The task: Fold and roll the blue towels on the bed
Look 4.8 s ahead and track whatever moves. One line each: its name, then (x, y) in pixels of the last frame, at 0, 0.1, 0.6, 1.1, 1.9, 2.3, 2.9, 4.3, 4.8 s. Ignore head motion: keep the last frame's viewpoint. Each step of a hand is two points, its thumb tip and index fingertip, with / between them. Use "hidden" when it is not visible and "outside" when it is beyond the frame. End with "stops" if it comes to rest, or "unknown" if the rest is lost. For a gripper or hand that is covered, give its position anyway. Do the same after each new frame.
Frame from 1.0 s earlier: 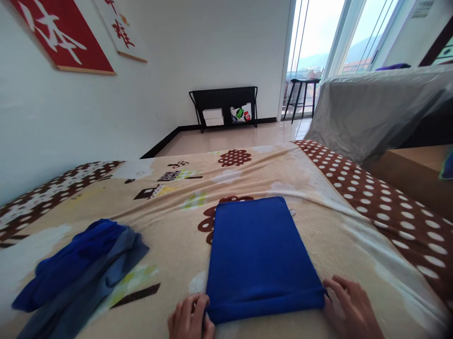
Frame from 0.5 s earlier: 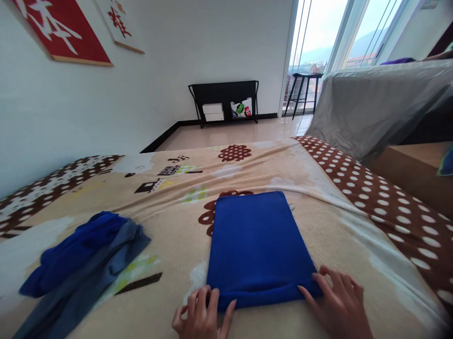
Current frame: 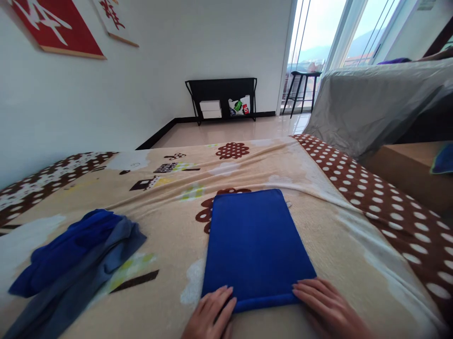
left hand: (223, 314)/(238, 299) (211, 314)/(225, 305) (248, 300)/(255, 290) (205, 318)/(216, 297) (194, 317)/(204, 307) (244, 308)/(254, 293) (232, 298)/(235, 272) (220, 286)/(224, 265) (218, 275)/(219, 250)
right hand: (306, 307)/(291, 294) (312, 303)/(300, 291) (284, 299)/(273, 290) (321, 304)/(305, 284) (329, 298)/(318, 289) (288, 301)/(275, 290) (291, 293)/(284, 264) (294, 279)/(291, 255) (297, 262)/(295, 238)

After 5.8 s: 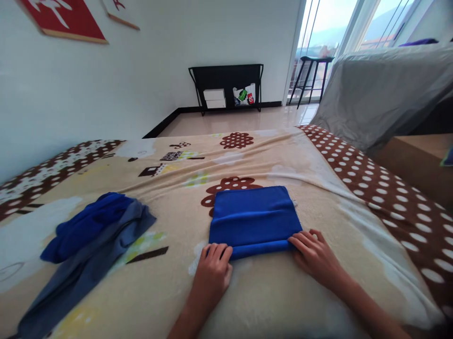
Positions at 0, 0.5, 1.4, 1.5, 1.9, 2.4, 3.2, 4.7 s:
bright blue towel: (255, 220) (254, 232) (253, 234) (252, 233) (253, 233) (252, 224) (251, 218) (251, 229)
left hand: (223, 259)/(234, 249) (234, 257)/(242, 247) (214, 222)/(217, 210) (229, 225)/(233, 211) (204, 228)/(210, 213) (214, 253)/(223, 242) (243, 237)/(245, 221) (218, 247)/(227, 236)
right hand: (298, 248)/(288, 243) (286, 254)/(275, 242) (287, 216)/(283, 202) (274, 223)/(268, 208) (298, 217)/(293, 203) (295, 240)/(285, 235) (268, 233)/(263, 219) (290, 239)/(278, 232)

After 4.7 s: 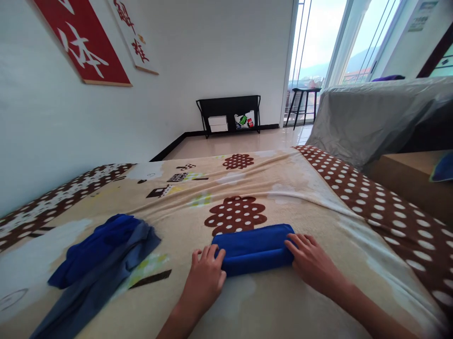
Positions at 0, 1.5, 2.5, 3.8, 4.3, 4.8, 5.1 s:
bright blue towel: (254, 250) (249, 254) (261, 243) (339, 213) (318, 177) (319, 181) (319, 181)
gray-blue towel: (105, 278) (105, 278) (105, 278) (105, 278) (101, 256) (94, 213) (240, 262)
left hand: (222, 269)/(231, 257) (229, 264)/(240, 245) (232, 269)/(237, 252) unknown
right hand: (293, 259)/(281, 251) (282, 254)/(265, 240) (289, 221)/(282, 210) (343, 169)/(341, 164) (326, 190)/(330, 186) (300, 206)/(295, 203) (276, 249)/(267, 240)

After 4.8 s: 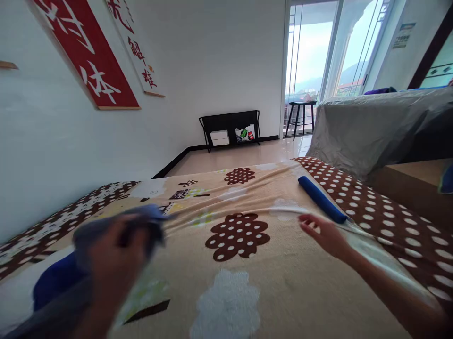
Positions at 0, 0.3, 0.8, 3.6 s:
gray-blue towel: (96, 250) (242, 292) (254, 299) (252, 298)
left hand: (181, 239)/(182, 238) (267, 321)/(273, 298) (202, 260)/(205, 244) (158, 244)/(161, 247)
right hand: (303, 226)/(299, 221) (281, 277)/(271, 264) (294, 246)/(295, 250) (332, 211)/(334, 209)

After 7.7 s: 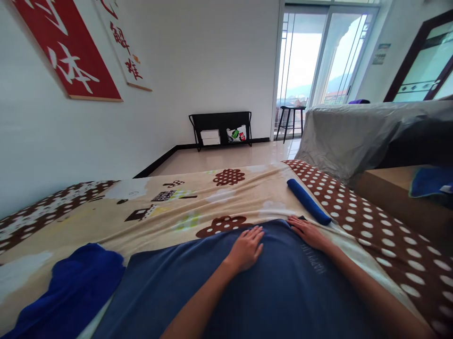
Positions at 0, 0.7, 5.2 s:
gray-blue towel: (244, 290) (247, 288) (241, 299)
left hand: (264, 246)/(265, 233) (278, 243)/(278, 228) (151, 271)/(161, 253)
right hand: (293, 226)/(287, 220) (297, 229)/(291, 216) outside

